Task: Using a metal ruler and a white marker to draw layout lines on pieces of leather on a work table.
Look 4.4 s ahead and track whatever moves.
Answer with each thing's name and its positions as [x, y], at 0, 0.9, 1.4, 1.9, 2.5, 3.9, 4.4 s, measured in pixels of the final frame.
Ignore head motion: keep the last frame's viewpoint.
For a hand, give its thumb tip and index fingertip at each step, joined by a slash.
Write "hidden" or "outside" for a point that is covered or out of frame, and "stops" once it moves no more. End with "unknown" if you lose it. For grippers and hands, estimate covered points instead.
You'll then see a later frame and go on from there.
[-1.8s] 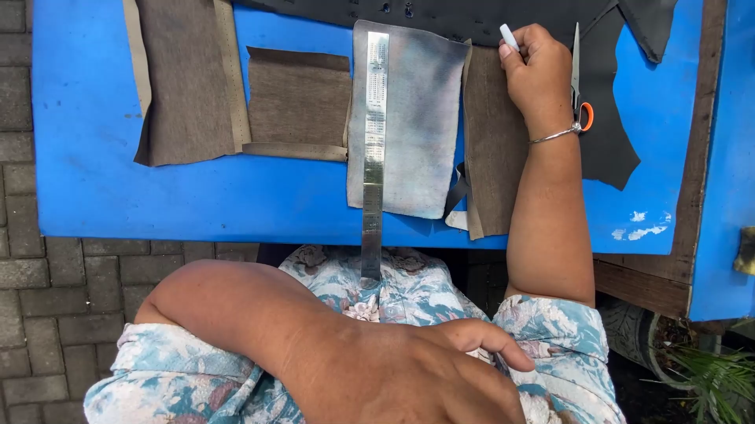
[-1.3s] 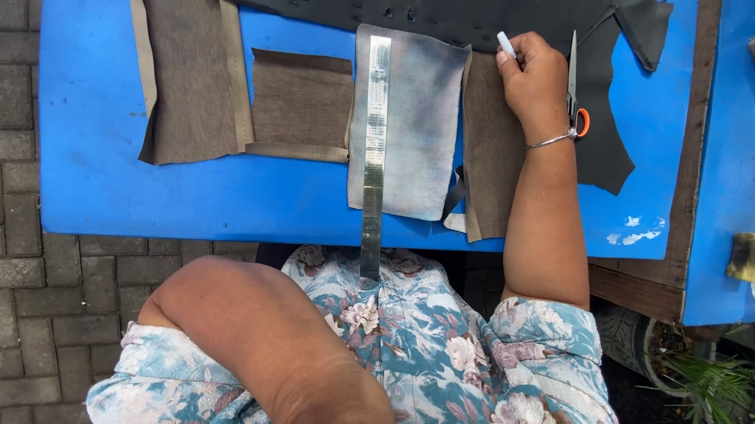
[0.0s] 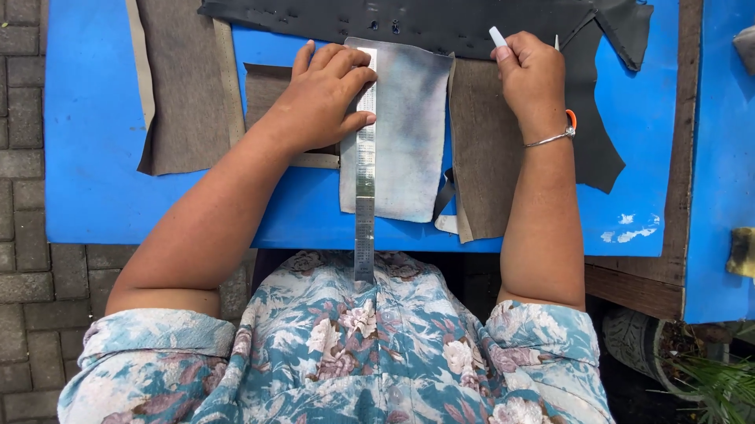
black marker pen with white end: hidden [521, 76] [431, 108] [396, 119] [452, 115] [398, 108] [395, 118]
white marker cap: [498, 39] [467, 88] stops
left hand: [372, 119]/[376, 76] [367, 151]/[366, 68] [368, 154]/[368, 71] [383, 155]/[380, 71] [384, 158]/[380, 72] [382, 108]/[363, 41] [371, 89]/[354, 31]
right hand: [502, 51]/[494, 57] [528, 61]/[533, 5] [410, 86]/[410, 67] [379, 119]/[394, 79] [428, 104]/[431, 64] [380, 105]/[384, 68] [381, 120]/[379, 80]

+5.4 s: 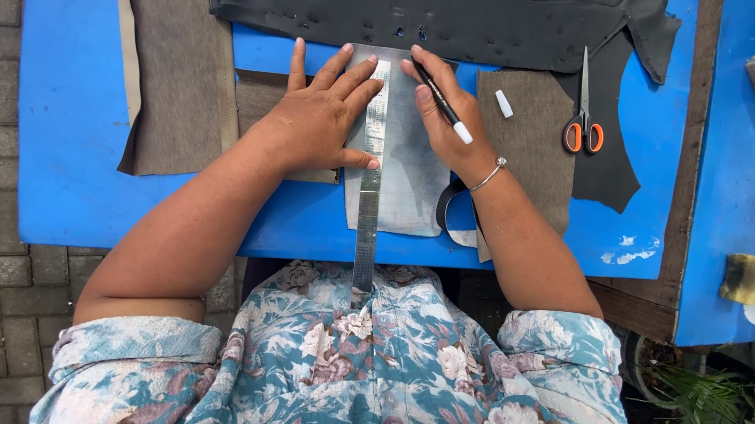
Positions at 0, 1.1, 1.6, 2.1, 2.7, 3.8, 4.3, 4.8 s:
metal ruler: [372, 178] [366, 182] [357, 181] [371, 180] [353, 177] [355, 173] [366, 165] [379, 157]
black marker pen with white end: [442, 102] [442, 82] [458, 75] [478, 66] [463, 74] [400, 159] [409, 154] [401, 138]
light grey leather piece: [400, 141] [399, 139] [399, 138] [410, 132] stops
left hand: [378, 166]/[382, 77] [384, 162]/[385, 79] [374, 162]/[379, 72] [390, 160]/[386, 74] [370, 161]/[378, 74] [373, 156]/[375, 66] [384, 143]/[375, 52] [396, 134]/[385, 51]
right hand: [419, 91]/[417, 51] [438, 85]/[433, 42] [471, 70]/[450, 46] [472, 47]/[470, 22] [468, 85]/[454, 42] [398, 182]/[376, 142] [408, 191]/[385, 141] [398, 193]/[380, 122]

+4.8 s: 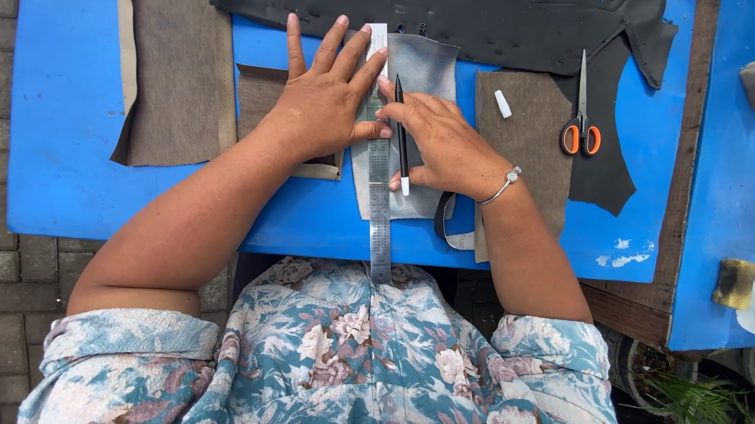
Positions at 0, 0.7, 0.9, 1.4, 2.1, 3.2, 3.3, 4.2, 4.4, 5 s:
metal ruler: [379, 154] [368, 155] [365, 153] [361, 152] [364, 151] [370, 161] [372, 162] [381, 161] stops
black marker pen with white end: [401, 135] [384, 131] [388, 126] [464, 102] [480, 93] [416, 102] [422, 99] [458, 53] [446, 64] [443, 70]
left hand: [397, 131]/[387, 49] [380, 131]/[383, 51] [378, 132]/[382, 50] [378, 92]/[360, 11] [371, 97]/[360, 31] [372, 144]/[383, 73] [376, 144]/[387, 74] [384, 141]/[396, 69] stops
right hand: [397, 191]/[381, 119] [363, 185]/[366, 115] [361, 169]/[367, 98] [443, 125]/[445, 72] [467, 93]/[476, 60] [404, 101]/[404, 69] [406, 94]/[407, 64] [432, 46]/[431, 40] [425, 54]/[425, 43] [431, 59]/[428, 50]

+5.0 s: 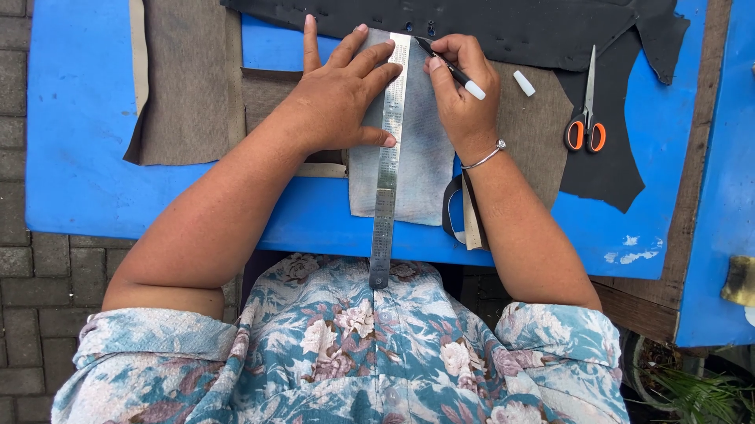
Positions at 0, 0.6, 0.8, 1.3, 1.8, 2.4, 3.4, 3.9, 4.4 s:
black marker pen with white end: [451, 68] [445, 69] [446, 69] [442, 72] [439, 92] [438, 123] [410, 244] [482, 87] [441, 81]
right hand: [438, 58]/[436, 49] [433, 61]/[430, 47] [433, 61]/[430, 47] [428, 63]/[425, 51] [423, 83]/[420, 76] [421, 120]/[420, 121] [395, 242]/[392, 227] [459, 71]/[455, 45] [424, 102]/[424, 60]

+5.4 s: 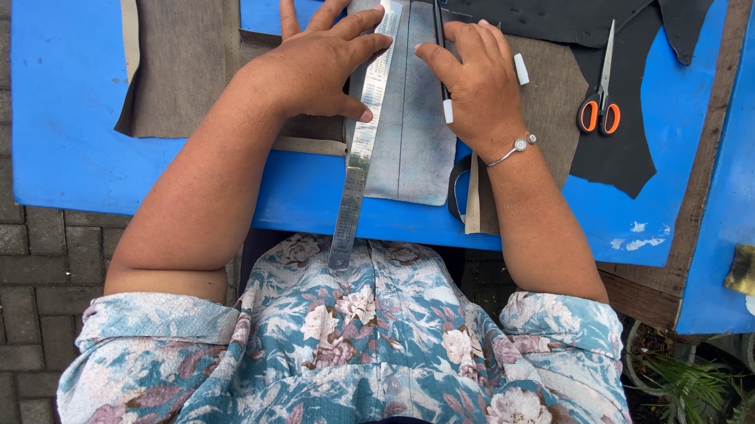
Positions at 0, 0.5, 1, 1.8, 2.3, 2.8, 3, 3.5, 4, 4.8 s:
metal ruler: [365, 132] [364, 133] [364, 133] [365, 133] [384, 124] [378, 129] [378, 128] [371, 130] [371, 129] [387, 126]
black marker pen with white end: [442, 64] [434, 66] [438, 66] [464, 47] [450, 50] [469, 35] [470, 27] [474, 17] [460, 26] [460, 25]
left hand: [363, 116]/[390, 36] [363, 115]/[391, 35] [363, 116]/[390, 35] [365, 115]/[391, 39] [384, 106]/[398, 26] [381, 110]/[399, 30] [383, 105]/[401, 25] [382, 125]/[399, 29] [379, 125]/[399, 30] [396, 124]/[398, 25]
right hand: [456, 67]/[425, 45] [431, 67]/[412, 52] [432, 63]/[421, 55] [474, 41]/[455, 18] [449, 50]/[438, 24] [457, 27]/outside [456, 16]/outside [459, 4]/outside [438, 19]/[437, 8] [440, 19]/[438, 5]

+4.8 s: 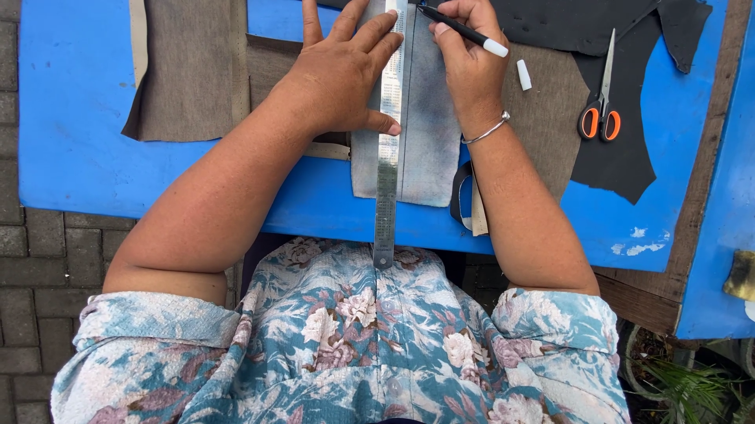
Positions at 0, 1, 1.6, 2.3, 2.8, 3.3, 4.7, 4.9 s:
black marker pen with white end: [462, 31] [451, 33] [448, 36] [438, 64] [429, 116] [410, 203] [450, 33] [449, 37]
left hand: [398, 128]/[401, 30] [389, 138]/[401, 33] stops
right hand: [443, 25]/[442, 11] [435, 26]/[433, 13] [432, 27]/[429, 16] [420, 57]/[424, 54] [411, 118]/[413, 110] [398, 202]/[408, 193] [440, 29]/[436, 11] [436, 33]/[432, 14]

